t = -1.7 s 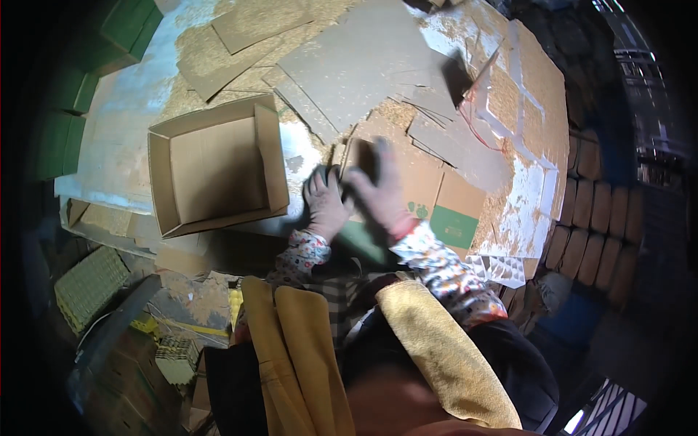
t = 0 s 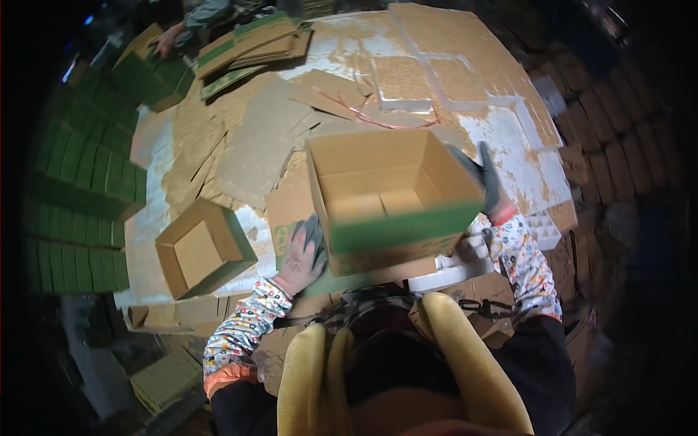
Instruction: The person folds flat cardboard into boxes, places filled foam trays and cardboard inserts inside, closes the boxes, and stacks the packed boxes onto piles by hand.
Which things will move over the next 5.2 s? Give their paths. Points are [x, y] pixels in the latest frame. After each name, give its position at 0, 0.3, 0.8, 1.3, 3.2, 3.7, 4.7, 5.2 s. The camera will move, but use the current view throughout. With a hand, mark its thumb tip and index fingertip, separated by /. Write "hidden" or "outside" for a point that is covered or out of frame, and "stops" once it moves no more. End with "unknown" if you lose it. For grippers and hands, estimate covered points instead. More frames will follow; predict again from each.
green and brown cardboard box: [390, 202] [368, 205] [363, 206] [369, 195] [388, 187] [359, 186] [176, 253] [176, 253]
green and brown cardboard box: [300, 223] [300, 223] [300, 223] [300, 223] [300, 223] [300, 223] [359, 192] [385, 186]
filled white foam tray: [458, 82] [458, 82] [458, 94] [465, 115] hidden hidden hidden hidden
cardboard insert sheet: hidden hidden hidden hidden [384, 190] [342, 182] [172, 259] [172, 259]
left hand: [330, 250]/[326, 220] [325, 191]/[302, 167] [309, 202]/[294, 171] [312, 172]/[302, 163] [326, 180]/[313, 167] [248, 245]/[235, 238] [303, 194]/[281, 187] [307, 148]/[301, 161]
right hand: [470, 154]/[439, 156] [414, 159]/[417, 153] [473, 113]/[471, 119] [503, 154]/[503, 138] [458, 148]/[452, 142] [412, 174]/[398, 175] [459, 167]/[458, 159] [486, 150]/[491, 142]

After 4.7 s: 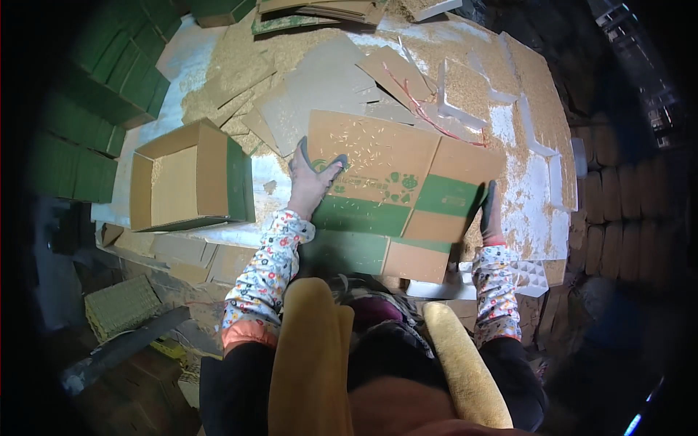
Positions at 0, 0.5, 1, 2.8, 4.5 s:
green and brown cardboard box: [398, 180] [450, 193] [412, 238] [375, 209] [361, 184]
filled white foam tray: [563, 177] [563, 177] [563, 177] [563, 177] [554, 193]
left hand: [343, 162]/[317, 145] [385, 120]/[364, 129] [367, 138]/[343, 139] [356, 192]/[303, 156] [307, 144]/[306, 126]
right hand: [494, 189]/[492, 180] [535, 190]/[540, 184] [483, 188]/[489, 178] [414, 231]/[416, 179] [541, 213]/[543, 210]

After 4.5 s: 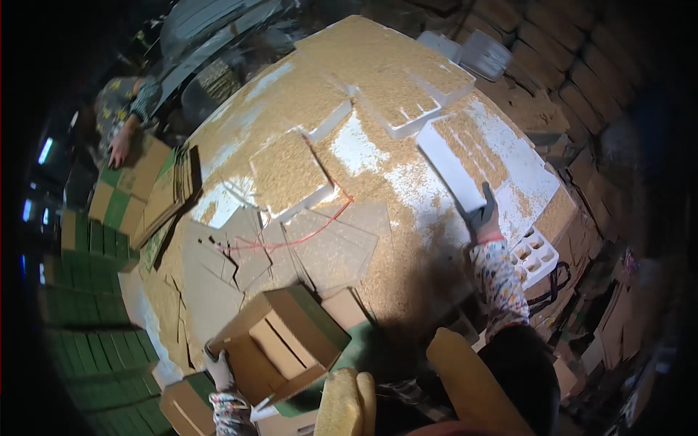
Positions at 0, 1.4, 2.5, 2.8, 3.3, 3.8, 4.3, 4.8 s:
green and brown cardboard box: [278, 347] [287, 351] [238, 361] [180, 414] [179, 422] stops
green and brown cardboard box: [349, 332] [349, 332] [349, 332] [349, 332] [338, 320] [280, 322] [316, 332] [310, 346]
cardboard insert sheet: hidden [228, 364] [210, 385] [178, 426] [174, 432] stops
left hand: [221, 357]/[211, 345] [286, 360]/[286, 344] outside [202, 434]/[202, 425] [260, 353]/[249, 354] [198, 374]/[199, 367] [278, 377]/[242, 361] [275, 383]/[235, 361]
right hand: [466, 195]/[469, 184] [302, 334]/[293, 306] [258, 350]/[254, 347] [182, 406]/[181, 378] [378, 297]/[371, 277] [303, 319]/[309, 291] [304, 347]/[288, 299] [309, 358]/[299, 332]

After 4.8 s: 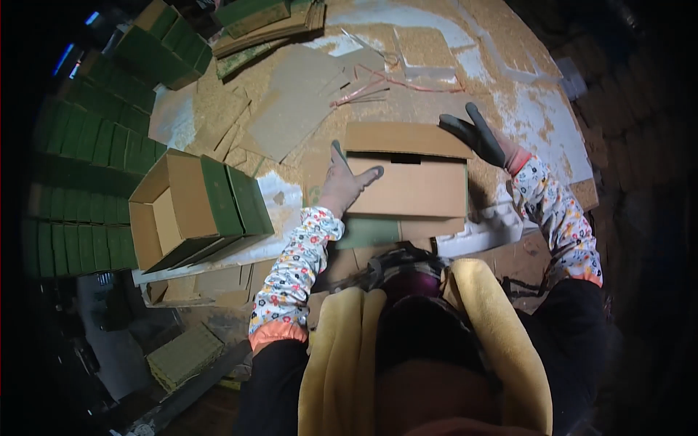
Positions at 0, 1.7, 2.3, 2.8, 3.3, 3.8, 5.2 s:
green and brown cardboard box: [406, 174] [413, 158] [429, 166] [421, 161] [414, 157] [404, 160] [157, 213]
green and brown cardboard box: [376, 229] [376, 229] [376, 229] [376, 229] [376, 229] [376, 229] [379, 189]
filled white foam tray: [521, 57] [510, 79] [420, 115] [400, 149] hidden hidden hidden
cardboard insert sheet: hidden hidden [282, 126] [299, 125] [404, 157] [404, 160] hidden
left hand: [385, 172]/[345, 142] [337, 153]/[336, 135] [361, 100]/[364, 98] [275, 141]/[262, 139] [395, 199]/[399, 195] [376, 165]/[364, 159] [311, 179]/[301, 180]
right hand: [460, 141]/[443, 131] [513, 107]/[520, 100] [486, 126]/[472, 108] [460, 155]/[464, 144] [420, 171]/[416, 143] [435, 148]/[439, 124] [461, 155]/[454, 150]

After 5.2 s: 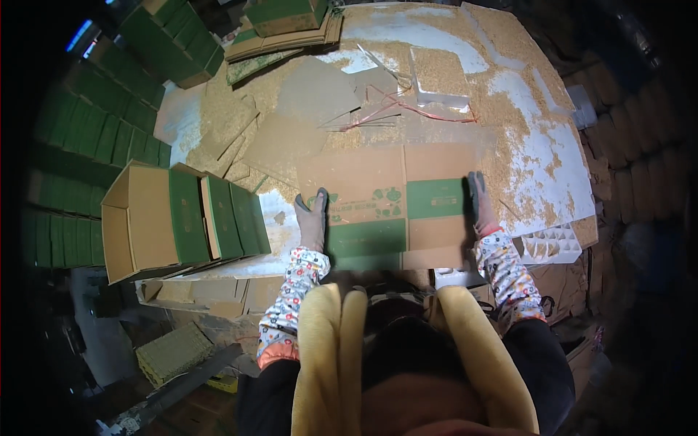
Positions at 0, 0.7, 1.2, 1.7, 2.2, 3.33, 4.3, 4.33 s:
green and brown cardboard box: [393, 207] [443, 230] [424, 245] [453, 159] [398, 174] [123, 211] stops
filled white foam tray: [440, 76] [440, 76] [440, 76] [440, 76] [461, 72] [423, 152] hidden hidden
left hand: [322, 192]/[311, 190] [428, 263]/[420, 235] [392, 201]/[350, 179] [352, 186]/[334, 162] [345, 167]/[333, 142] [360, 117]/[363, 118] [426, 200]/[425, 193] [424, 193]/[425, 184]
right hand: [481, 179]/[475, 172] [448, 157]/[477, 125] [450, 246]/[455, 200] [454, 164]/[473, 148] [438, 92]/[439, 96] [481, 156]/[481, 154] [442, 170]/[444, 145] [444, 163]/[442, 142]

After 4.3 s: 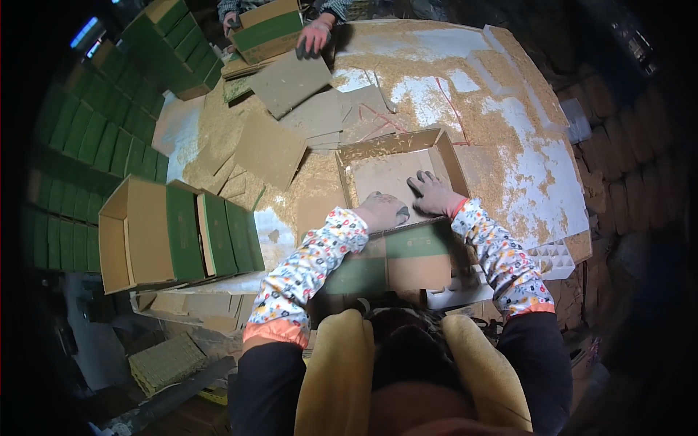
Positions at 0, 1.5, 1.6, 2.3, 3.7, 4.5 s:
green and brown cardboard box: [382, 256] [382, 256] [382, 256] [394, 202] [394, 216] [362, 221]
cardboard insert sheet: [393, 185] [92, 255] [92, 255] hidden hidden hidden
left hand: [402, 218]/[403, 209] [236, 290]/[211, 281] [276, 290]/[246, 273] [309, 179]/[304, 174] [365, 218]/[351, 210] [316, 193]/[313, 171]
right hand: [421, 189]/[419, 168] [285, 218]/[301, 205] [324, 224]/[344, 203] [490, 177]/[500, 167] [465, 195]/[451, 191] [500, 152]/[502, 151]

